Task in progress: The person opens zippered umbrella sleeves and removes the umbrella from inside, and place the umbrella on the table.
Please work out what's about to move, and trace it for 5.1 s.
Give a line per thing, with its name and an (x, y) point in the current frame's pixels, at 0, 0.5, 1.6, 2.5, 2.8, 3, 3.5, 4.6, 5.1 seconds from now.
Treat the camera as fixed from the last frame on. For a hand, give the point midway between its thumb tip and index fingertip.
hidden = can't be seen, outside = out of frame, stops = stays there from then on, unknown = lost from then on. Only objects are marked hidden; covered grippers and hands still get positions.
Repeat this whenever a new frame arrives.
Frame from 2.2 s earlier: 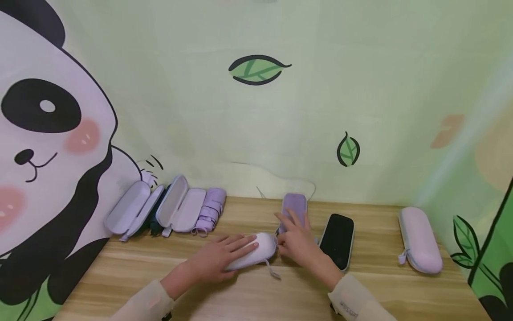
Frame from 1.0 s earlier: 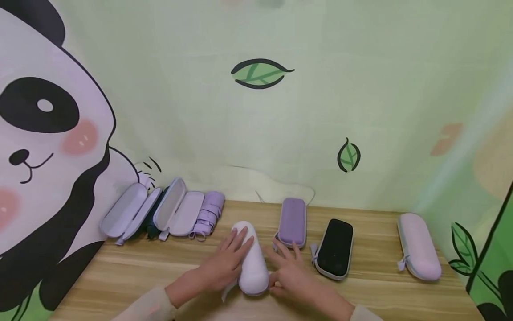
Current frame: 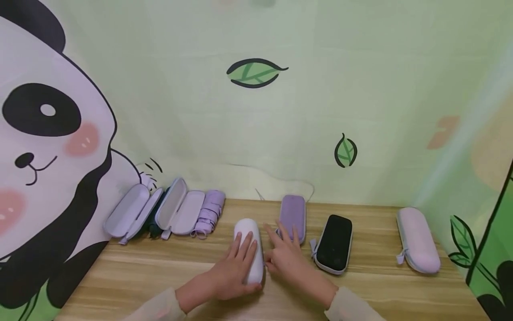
white zippered umbrella case: (249, 253) (250, 253) (251, 255) (251, 246) (237, 254) (236, 255) (236, 267) (251, 259) (250, 259)
right hand: (263, 255) (260, 244) (262, 226) (266, 233) (262, 251) (266, 254) (271, 253) (267, 282) (267, 270)

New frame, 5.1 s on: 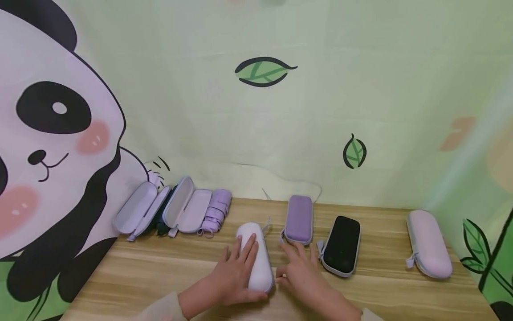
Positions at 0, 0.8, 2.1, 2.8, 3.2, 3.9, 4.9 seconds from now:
white zippered umbrella case: (256, 259) (255, 259) (256, 259) (258, 258) (249, 245) (250, 251) (257, 242)
left hand: (260, 258) (260, 258) (263, 251) (258, 232) (258, 234) (266, 242) (269, 256)
right hand: (273, 270) (264, 238) (265, 232) (273, 218) (277, 217) (279, 217) (285, 218)

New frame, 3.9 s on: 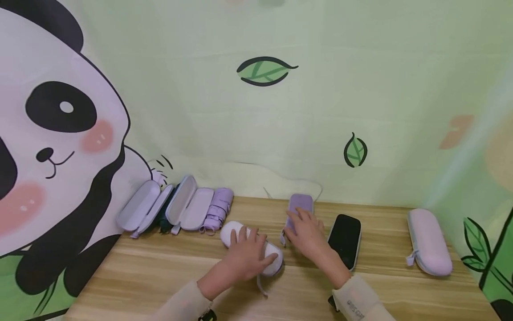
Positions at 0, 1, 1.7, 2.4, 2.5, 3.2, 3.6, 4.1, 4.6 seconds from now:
white zippered umbrella case: (252, 249) (258, 240) (266, 226) (261, 226) (259, 225) (252, 227) stops
left hand: (267, 239) (271, 254) (272, 239) (256, 223) (250, 222) (245, 234) stops
right hand: (280, 215) (286, 216) (286, 216) (286, 215) (285, 215) (281, 218) (272, 218) (257, 213) (261, 210)

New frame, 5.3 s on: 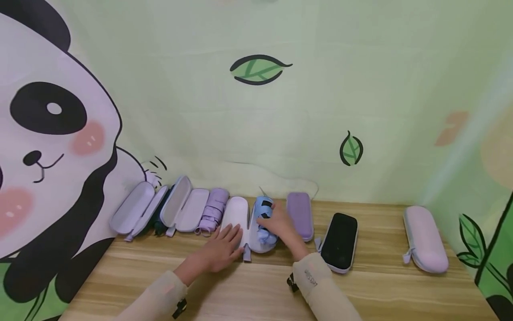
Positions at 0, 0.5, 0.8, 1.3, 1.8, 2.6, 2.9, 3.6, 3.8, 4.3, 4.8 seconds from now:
white zippered umbrella case: (248, 226) (249, 226) (245, 223) (237, 221) (238, 222) (240, 217) (239, 214) stops
blue and black folded umbrella: (265, 221) (282, 209) (278, 214) (270, 223) (268, 223) (272, 219) (270, 214) stops
black zippered umbrella case: (340, 242) (340, 242) (340, 242) (340, 242) (340, 242) (340, 242) (340, 242) (340, 242) (340, 242) (340, 242) (348, 234)
right hand: (263, 208) (279, 199) (277, 208) (267, 215) (267, 212) (298, 202) (303, 203) (295, 220) (289, 230) (291, 245) (314, 242)

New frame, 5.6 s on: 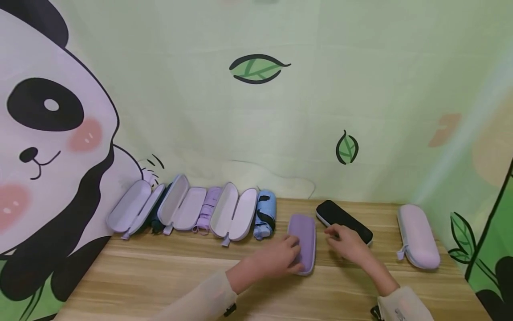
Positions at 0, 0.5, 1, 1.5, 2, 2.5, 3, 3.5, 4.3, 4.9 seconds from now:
purple zippered umbrella case: (301, 244) (301, 247) (297, 256) (299, 277) (299, 273) (299, 270) (294, 267) (294, 265) (296, 260) (296, 260)
left hand: (295, 250) (297, 257) (278, 259) (278, 255) (296, 264) (305, 264) (298, 268) (290, 269) (305, 255) (300, 256)
right hand: (318, 230) (318, 228) (318, 226) (314, 228) (314, 229) (311, 231) (309, 232) (307, 231) (309, 245) (311, 248)

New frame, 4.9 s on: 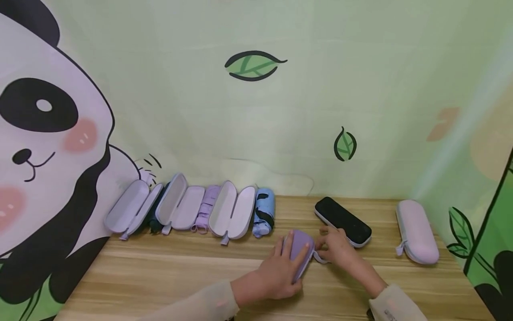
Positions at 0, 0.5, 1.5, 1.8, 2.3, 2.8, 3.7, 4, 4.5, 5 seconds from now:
left hand: (299, 253) (296, 265) (293, 251) (304, 257) (304, 259) (301, 260) unknown
right hand: (310, 246) (314, 242) (324, 269) (324, 275) (322, 269) (310, 247) (300, 221) (300, 222) (324, 239) (320, 261)

